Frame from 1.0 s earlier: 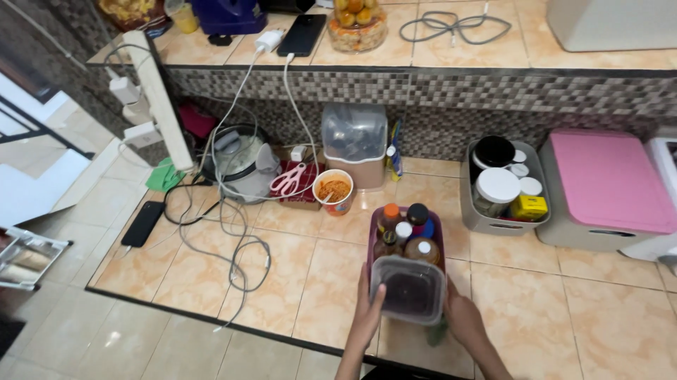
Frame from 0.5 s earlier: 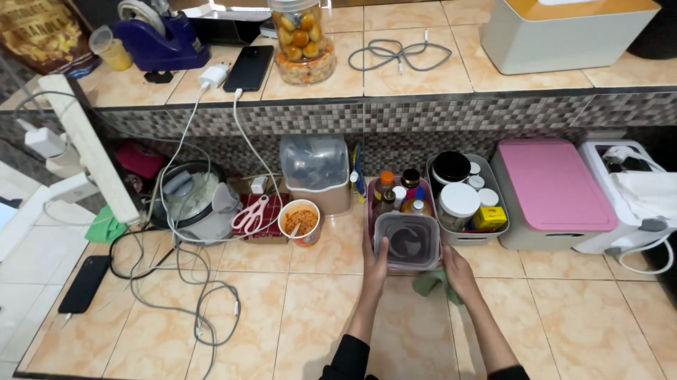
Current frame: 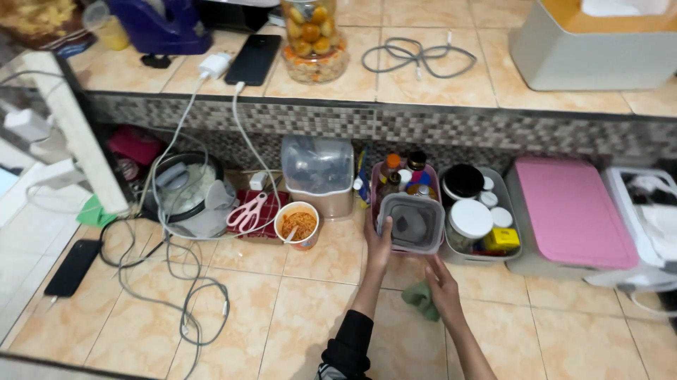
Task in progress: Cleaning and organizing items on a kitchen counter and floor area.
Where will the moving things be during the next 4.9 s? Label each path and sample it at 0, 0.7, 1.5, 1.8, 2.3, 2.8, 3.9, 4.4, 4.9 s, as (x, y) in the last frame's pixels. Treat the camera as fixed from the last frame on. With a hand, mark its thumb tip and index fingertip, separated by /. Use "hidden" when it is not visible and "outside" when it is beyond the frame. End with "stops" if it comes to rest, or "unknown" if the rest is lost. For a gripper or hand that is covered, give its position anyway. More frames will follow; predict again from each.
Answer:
green cleaning cloth: (421, 300) (458, 342) outside outside outside (462, 349) (469, 347) (462, 352) outside
cup of orange noodles: (297, 225) (300, 222) (451, 305) (532, 323) (565, 330) stops
beige cutlery holder with clear lid: (317, 175) (317, 175) (317, 175) (317, 175) (317, 175) (308, 175) (312, 190) (333, 265) (457, 312)
left hand: (388, 217)/(369, 206) (325, 227)/(270, 231) (467, 331)/(425, 281) (541, 356)/(508, 297) (491, 373)/(494, 308) (333, 210)/(272, 199) (346, 219)/(291, 215) (363, 297)/(299, 288) (450, 365)/(404, 308)
right hand: (428, 267)/(434, 249) (481, 333)/(478, 321) outside outside (524, 365)/(519, 351) (470, 326)/(465, 319) (479, 324)/(472, 323) (473, 320)/(468, 315) (502, 373)/(498, 364)

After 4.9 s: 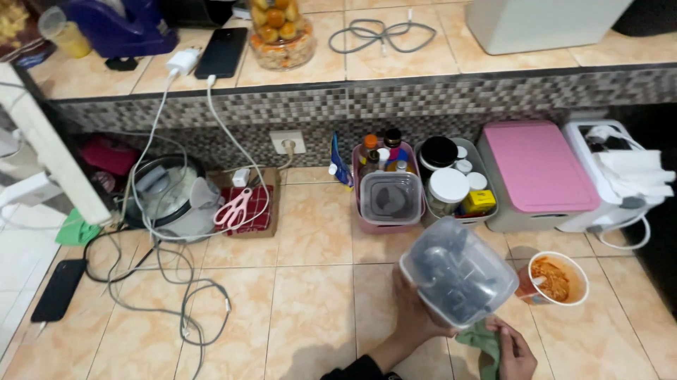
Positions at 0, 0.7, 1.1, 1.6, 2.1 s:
green cleaning cloth: (482, 345) (494, 360) (491, 343) (496, 337) (486, 337)
beige cutlery holder with clear lid: (457, 277) (497, 255) (497, 255) (499, 254) (505, 249)
left hand: (457, 328)/(407, 279) (464, 309)/(450, 237) (462, 310)/(460, 233) (484, 317)/(458, 244) (385, 273)/(380, 258)
right hand: (505, 329)/(500, 321) (516, 349)/(516, 340) (493, 318)/(514, 296) (504, 304)/(514, 289) (469, 341)/(482, 332)

